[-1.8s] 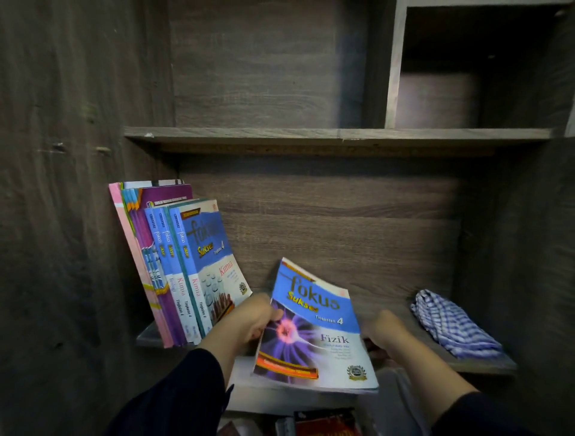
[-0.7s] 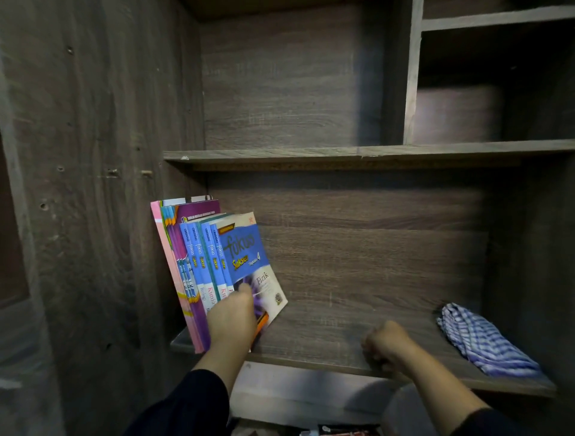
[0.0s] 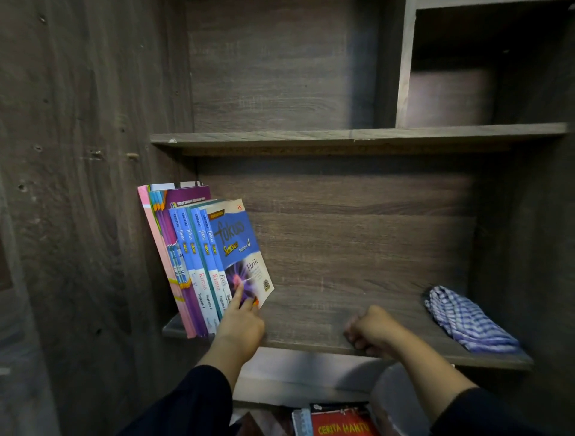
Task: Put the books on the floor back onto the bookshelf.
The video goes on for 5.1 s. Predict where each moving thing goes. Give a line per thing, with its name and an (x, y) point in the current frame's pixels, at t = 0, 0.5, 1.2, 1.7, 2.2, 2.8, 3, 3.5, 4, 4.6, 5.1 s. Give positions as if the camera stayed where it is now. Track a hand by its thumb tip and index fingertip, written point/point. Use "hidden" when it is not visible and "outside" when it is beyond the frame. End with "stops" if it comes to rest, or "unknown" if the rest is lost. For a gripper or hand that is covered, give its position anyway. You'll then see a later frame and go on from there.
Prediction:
blue Fizik textbook: (237, 256) (224, 255) stops
red and black Cerita Hantu book: (343, 424) (343, 424) outside outside (329, 408) (336, 429) (336, 431) (344, 309) (335, 311) (259, 260) (248, 261)
yellow and blue spiral notebook: (301, 423) (301, 423) (301, 423) outside (287, 397) (335, 381) (334, 372) (341, 358) (334, 348) (335, 320) (336, 320)
left hand: (252, 320)/(254, 313) (313, 386)/(305, 378) outside outside outside/(304, 405) outside/(314, 406) (304, 435)/(314, 404) (318, 294)/(301, 283) (302, 303)/(297, 302) (248, 275)/(239, 272) (244, 287)/(243, 282)
right hand: (352, 330)/(346, 335) (372, 433)/(370, 435) outside outside (335, 415)/(343, 403) outside/(357, 408) (362, 434)/(355, 399) (365, 300)/(363, 300) (361, 308)/(360, 312) (369, 314)/(370, 316) (369, 314)/(369, 317)

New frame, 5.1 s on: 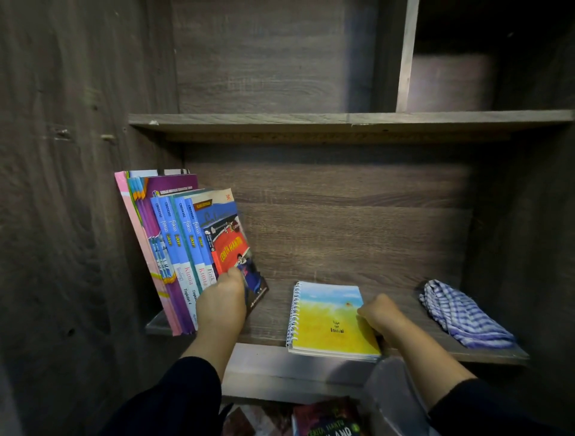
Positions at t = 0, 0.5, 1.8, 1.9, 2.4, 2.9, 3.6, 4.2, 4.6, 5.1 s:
red and black Cerita Hantu book: (235, 259) (217, 275) stops
yellow and blue spiral notebook: (332, 320) (332, 319) (248, 258) (250, 259) (254, 265) (249, 266) (239, 262) (227, 268) stops
lime green comic book: hidden hidden (330, 323) (331, 323) (330, 323) (331, 323) (331, 323) (331, 323) (323, 309) (255, 267)
left hand: (234, 284)/(233, 279) (285, 291)/(273, 292) (233, 284)/(231, 276) (233, 286)/(233, 277) (240, 285)/(233, 284) (256, 287)/(252, 293) (261, 312)/(251, 303) (293, 313)/(289, 325) (296, 298)/(292, 301) (247, 292)/(242, 286)
right hand: (365, 312)/(365, 315) (367, 311)/(363, 313) (361, 317)/(366, 320) (359, 317)/(363, 321) (362, 316)/(363, 320) (362, 320)/(366, 320) (369, 328)/(367, 328) (371, 332)/(363, 331) (369, 324)/(358, 324) (349, 334)/(341, 321)

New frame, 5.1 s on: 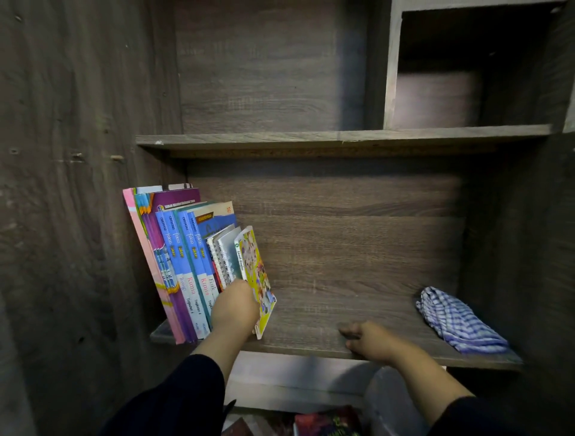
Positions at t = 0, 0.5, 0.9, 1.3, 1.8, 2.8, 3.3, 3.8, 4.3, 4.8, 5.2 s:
dark Cerita Hantu Thailand book: (327, 424) (327, 424) (327, 424) (327, 424) outside outside outside outside (345, 407) (332, 314) (332, 321)
pastel cartoon comic book bundle: hidden hidden hidden hidden hidden hidden hidden (333, 413) (351, 340) (338, 368) (339, 371)
left hand: (247, 301)/(242, 295) (262, 316)/(267, 307) (258, 320)/(262, 311) (285, 368)/(285, 364) outside outside outside outside (314, 414)/(308, 380) (310, 307)/(304, 320) (305, 322)/(295, 314)
right hand: (347, 342)/(339, 328) (346, 343)/(338, 329) (347, 343)/(339, 328) (331, 385)/(332, 397) outside outside outside outside (368, 430)/(379, 383) (356, 314)/(364, 318) (363, 324)/(369, 330)

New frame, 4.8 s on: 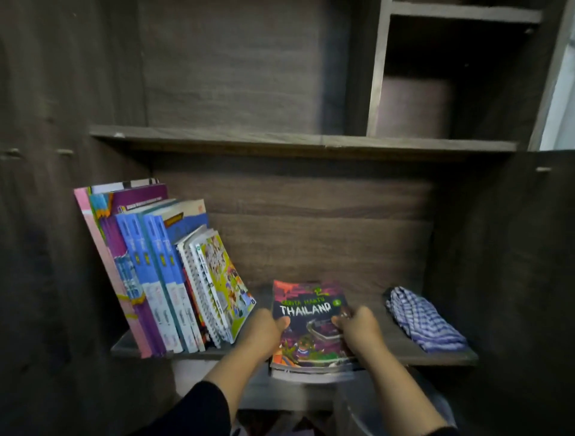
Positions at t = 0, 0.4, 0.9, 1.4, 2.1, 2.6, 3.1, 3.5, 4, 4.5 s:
dark Cerita Hantu Thailand book: (311, 324) (310, 330) (311, 328) (311, 324) (245, 278) (238, 274) (230, 269) (230, 271) (238, 275) (238, 275)
pastel cartoon comic book bundle: (314, 375) (315, 376) (312, 373) (312, 377) (305, 337) (306, 337) (307, 338) (307, 338) (309, 338) (317, 306)
left hand: (287, 314)/(280, 326) (281, 329)/(271, 319) (281, 332)/(275, 327) (286, 321)/(287, 320) (235, 299)/(224, 292) (240, 354)/(250, 339) (243, 335)/(243, 311) (240, 337)/(242, 320) (286, 339)/(281, 336) (292, 311)/(282, 305)
right hand: (333, 319)/(341, 324) (338, 327)/(344, 334) (347, 321)/(353, 324) (339, 327)/(345, 335) (324, 338)/(324, 347) (326, 339)/(328, 351) (323, 340)/(324, 347) (330, 336)/(329, 337) (341, 343)/(347, 344) (342, 320)/(342, 309)

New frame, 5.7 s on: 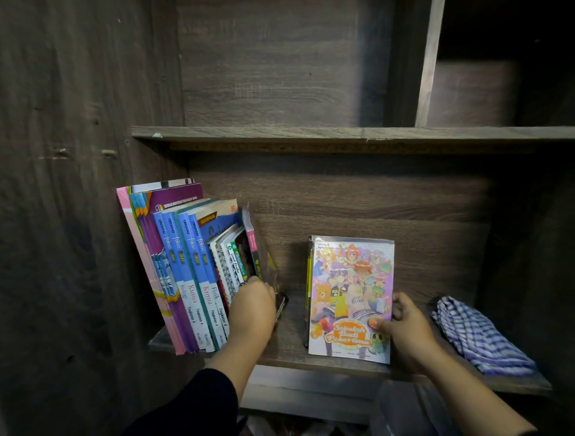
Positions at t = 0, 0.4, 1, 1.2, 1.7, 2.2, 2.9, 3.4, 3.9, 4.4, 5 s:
dark Cerita Hantu Thailand book: (261, 256) (265, 269) (261, 267) (248, 266) (249, 266) (237, 275) stops
pastel cartoon comic book bundle: (350, 299) (351, 300) (353, 300) (353, 301) (353, 301) (347, 299) (298, 278) (263, 269) (261, 266) (263, 265) (263, 270)
left hand: (263, 280)/(258, 290) (267, 349)/(266, 328) (273, 323)/(272, 315) (263, 318)/(261, 313) (264, 323)/(266, 317) (313, 295)/(313, 283) (274, 284)/(265, 287) (247, 342)/(256, 321) (266, 332)/(267, 314) (264, 338)/(269, 327) outside
right hand: (368, 324)/(376, 305) (369, 326)/(378, 307) (369, 322)/(375, 305) (371, 326)/(379, 308) (371, 326)/(378, 307) (367, 322)/(372, 303) (352, 328)/(360, 294) (349, 342)/(348, 319) (337, 343)/(329, 327) (347, 360)/(337, 360) outside

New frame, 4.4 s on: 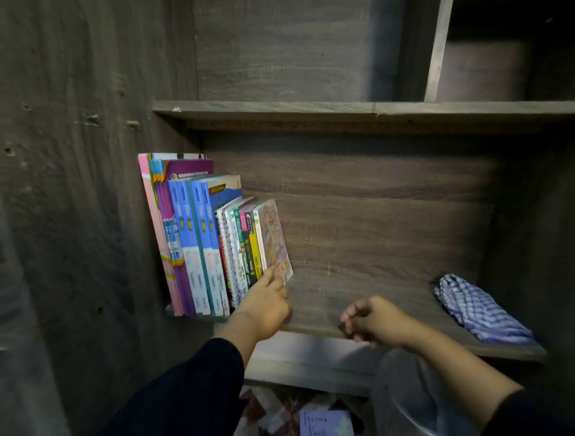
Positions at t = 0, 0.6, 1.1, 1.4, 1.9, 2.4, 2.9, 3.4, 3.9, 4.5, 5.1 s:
purple and green Terima Kasih Luka novel: (326, 425) (326, 425) outside outside outside outside (355, 288) (349, 281) (298, 220) (283, 248) (283, 252)
blue Oxford Fajar dictionary: hidden hidden hidden hidden (330, 420) (340, 376) (356, 348) (351, 327) (347, 297) stops
left hand: (274, 305)/(278, 296) (297, 415)/(293, 407) outside outside outside outside/(328, 421) (343, 272)/(335, 283) (326, 266)/(324, 274) (297, 225)/(279, 225) (283, 257)/(273, 261) (326, 289)/(324, 299)
right hand: (352, 324)/(343, 323) outside outside outside outside outside/(353, 417) (367, 290)/(355, 295) (367, 276)/(359, 284) (373, 276)/(362, 294) (363, 284)/(352, 297) (367, 305)/(358, 299)

